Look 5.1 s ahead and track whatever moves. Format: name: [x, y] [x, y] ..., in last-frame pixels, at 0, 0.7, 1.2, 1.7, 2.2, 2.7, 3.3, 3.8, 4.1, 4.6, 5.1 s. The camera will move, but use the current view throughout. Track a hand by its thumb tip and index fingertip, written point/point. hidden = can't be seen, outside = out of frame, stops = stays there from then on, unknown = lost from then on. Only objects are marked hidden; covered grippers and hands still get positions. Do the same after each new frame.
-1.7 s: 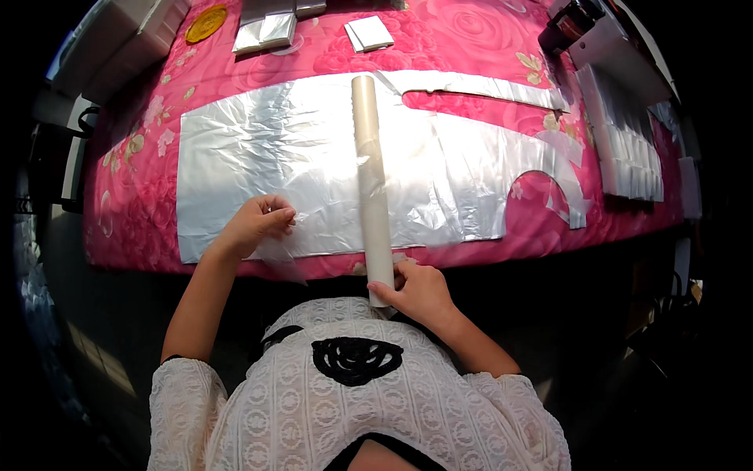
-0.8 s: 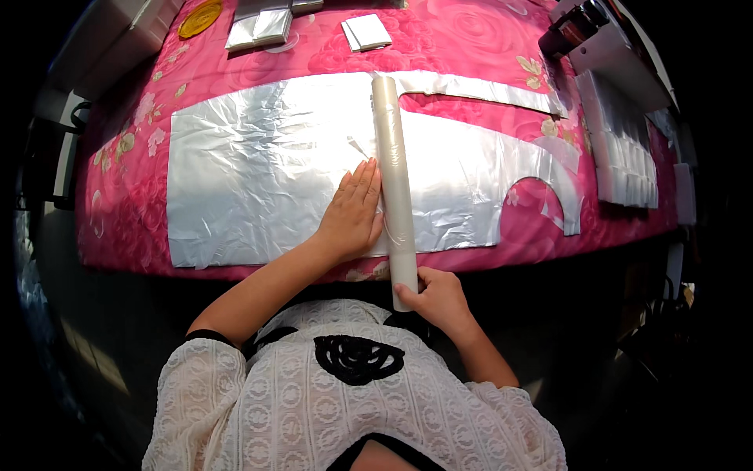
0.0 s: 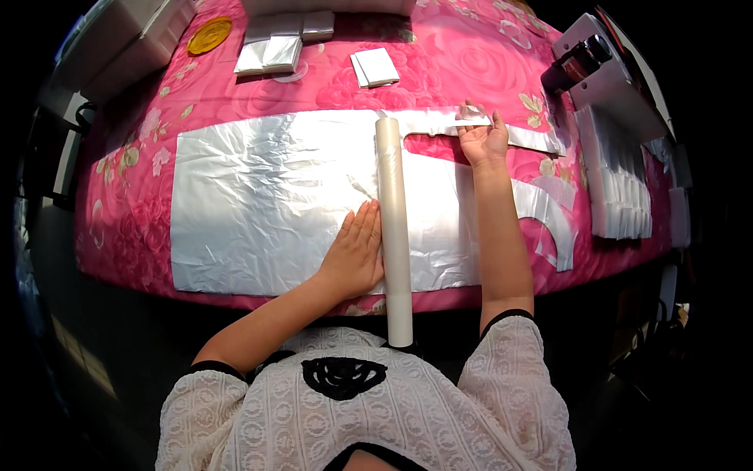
white plastic pipe: [394, 228] [394, 228] [393, 226] [283, 232] [201, 239] [198, 242] [229, 231] [260, 237] [276, 276] [275, 276] [283, 325]
thin translucent plastic bag: [292, 206] [288, 201] [269, 209] [253, 220] [210, 205] [210, 199] [240, 188] [274, 196] [294, 240] [293, 241] [373, 195]
left hand: [384, 254]/[378, 212] [389, 255]/[383, 213] [323, 307]/[325, 269] [223, 324]/[221, 301] [213, 323]/[201, 305] [210, 343]/[230, 313] [244, 340]/[258, 317] [246, 296]/[262, 296] [261, 330]/[274, 325] [266, 338]/[267, 331] [228, 364]/[236, 345]
right hand: [499, 110]/[480, 104] [222, 226]/[230, 160] [346, 260]/[331, 216] [248, 349]/[224, 323] [188, 261]/[178, 240] [165, 227]/[180, 208] [197, 241]/[211, 211] [232, 250]/[245, 233] [313, 155]/[321, 146] [323, 161]/[325, 166] [435, 113]/[434, 116]

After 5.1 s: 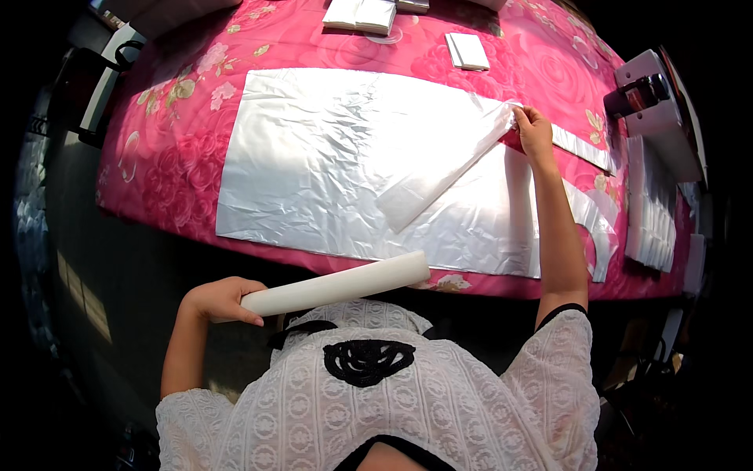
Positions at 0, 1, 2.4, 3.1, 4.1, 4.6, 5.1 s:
white plastic pipe: [333, 288] [392, 204] [403, 109] stops
thin translucent plastic bag: [445, 173] [400, 176] [391, 204] [396, 171] [400, 176] [391, 201] [390, 188]
left hand: [264, 324]/[274, 304] [392, 295]/[397, 241] [366, 288]/[389, 272] [379, 209]/[374, 170] [381, 218]/[383, 210] [374, 231]/[379, 196] [374, 195]/[370, 157]
right hand: [513, 108]/[510, 111] [409, 218]/[405, 184] [411, 251]/[380, 226] [408, 191]/[410, 204] [422, 194]/[402, 177] [409, 215]/[404, 211] [404, 185]/[412, 204]

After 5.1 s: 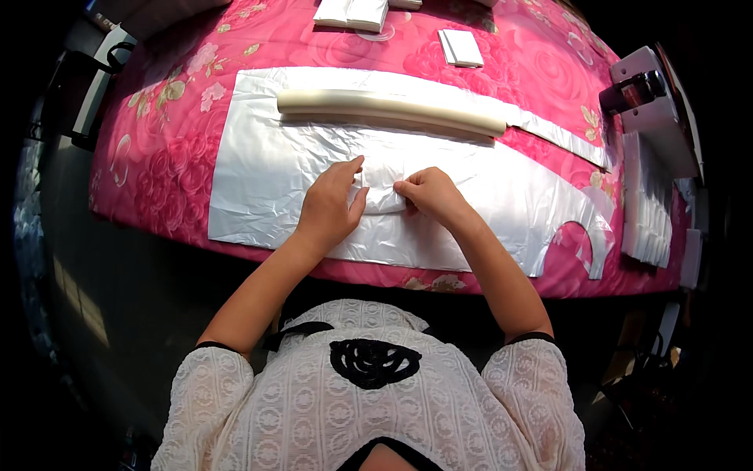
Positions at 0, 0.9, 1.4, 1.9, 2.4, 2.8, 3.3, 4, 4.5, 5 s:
white plastic pipe: [394, 107] [394, 107] [394, 107] [394, 107] [399, 130] [410, 180] [453, 200] [457, 204] [463, 206] [464, 210]
thin translucent plastic bag: [382, 188] [388, 177] [309, 277] [479, 47] [476, 52] stops
thin translucent plastic bag: hidden hidden hidden hidden [421, 183] [421, 183] [455, 188] [372, 176] [353, 167] [362, 166]
left hand: [366, 196]/[361, 157] [334, 256]/[341, 245] [310, 283]/[313, 278] [322, 279]/[326, 264] [344, 254]/[350, 231] [420, 240]/[424, 184] [451, 261]/[464, 210] [284, 181]/[286, 182] [258, 158]/[265, 144] [441, 225]/[448, 178]
right hand: [397, 184]/[405, 203] [363, 191]/[368, 155] [320, 276]/[321, 262] [478, 58]/[482, 61] [446, 180]/[452, 151] [481, 222]/[491, 190] [587, 223]/[592, 224] [434, 293]/[457, 280] [439, 300]/[448, 295] [446, 286]/[459, 294]

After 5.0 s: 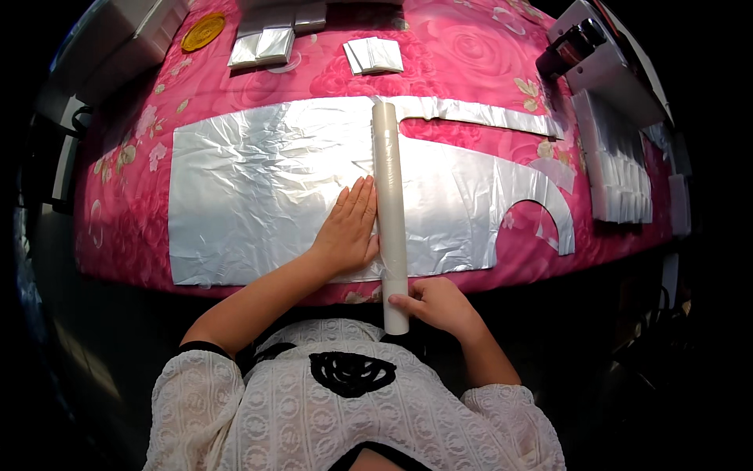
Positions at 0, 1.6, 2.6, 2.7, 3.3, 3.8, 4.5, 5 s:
white plastic pipe: [392, 215] [389, 219] [214, 229] [201, 227] [228, 222] [267, 241] [283, 274] [265, 327]
thin translucent plastic bag: [288, 194] [272, 202] [209, 200] [200, 199] [217, 194] [265, 205] [284, 245] [389, 174]
left hand: [377, 234]/[374, 188] [282, 292]/[280, 253] [206, 315]/[193, 294] [215, 307]/[189, 285] [251, 337]/[247, 303] [247, 293]/[267, 289] [264, 332]/[271, 324] [236, 377]/[247, 362]
right hand: [390, 294]/[412, 299] [341, 247]/[331, 210] [190, 250]/[177, 227] [176, 246]/[161, 220] [185, 206]/[204, 181] [236, 240]/[251, 222] [314, 170]/[318, 175] [445, 101]/[445, 103]

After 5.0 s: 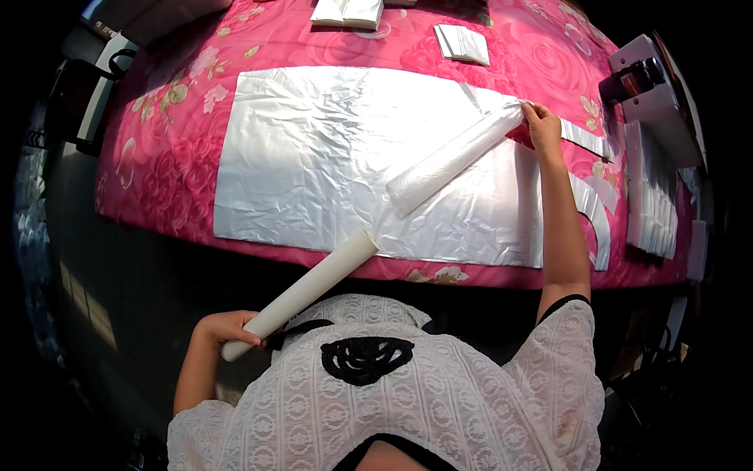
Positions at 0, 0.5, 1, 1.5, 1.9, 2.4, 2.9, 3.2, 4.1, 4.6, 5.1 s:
white plastic pipe: [301, 294] [377, 210] [381, 201] [508, 126] [406, 211] [369, 101] stops
thin translucent plastic bag: [453, 161] [400, 177] [402, 172] [398, 186] [398, 186] [398, 186] [392, 204] [392, 204] [393, 164] [391, 165] [394, 208]
left hand: [264, 344]/[277, 329] [348, 230]/[354, 196] [391, 296]/[398, 239] [385, 299]/[406, 241] [385, 274]/[407, 249] [387, 280]/[410, 258] [375, 277]/[399, 261] [370, 240]/[388, 213] unknown
right hand: [519, 103]/[517, 105] [442, 103]/[440, 103] [431, 131]/[438, 108] [518, 166]/[524, 141] [434, 218]/[413, 194] [396, 106]/[376, 82] [412, 248]/[388, 221] [414, 228]/[397, 212] [407, 196]/[418, 182] [412, 192]/[398, 161] [419, 220]/[397, 207]

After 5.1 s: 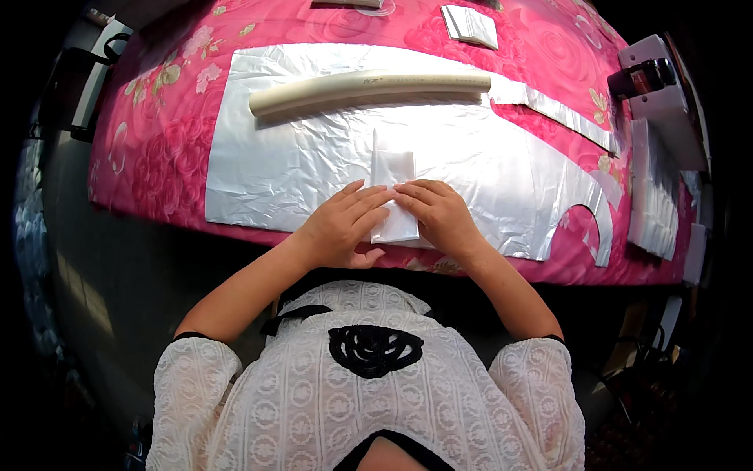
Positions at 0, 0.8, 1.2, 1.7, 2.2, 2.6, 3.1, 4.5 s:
white plastic pipe: [369, 82] [369, 82] [369, 82] [369, 82] [369, 82] [369, 82] [369, 82] [437, 178]
thin translucent plastic bag: [394, 194] [392, 168] [401, 173] [397, 174] [339, 221] [334, 247] [491, 35] [503, 37]
left hand: [372, 230]/[389, 206] [370, 169]/[352, 134] [405, 196]/[404, 145] [401, 198]/[385, 142] [318, 259]/[328, 260] [320, 264]/[322, 244] [315, 252]/[316, 223] [438, 242]/[457, 192]
right hand: [419, 206]/[397, 192] [407, 168]/[413, 184] [407, 165]/[416, 186] [428, 194]/[437, 189] [309, 230]/[312, 183] [353, 242]/[350, 232] [496, 39]/[511, 35] [465, 201]/[473, 166]

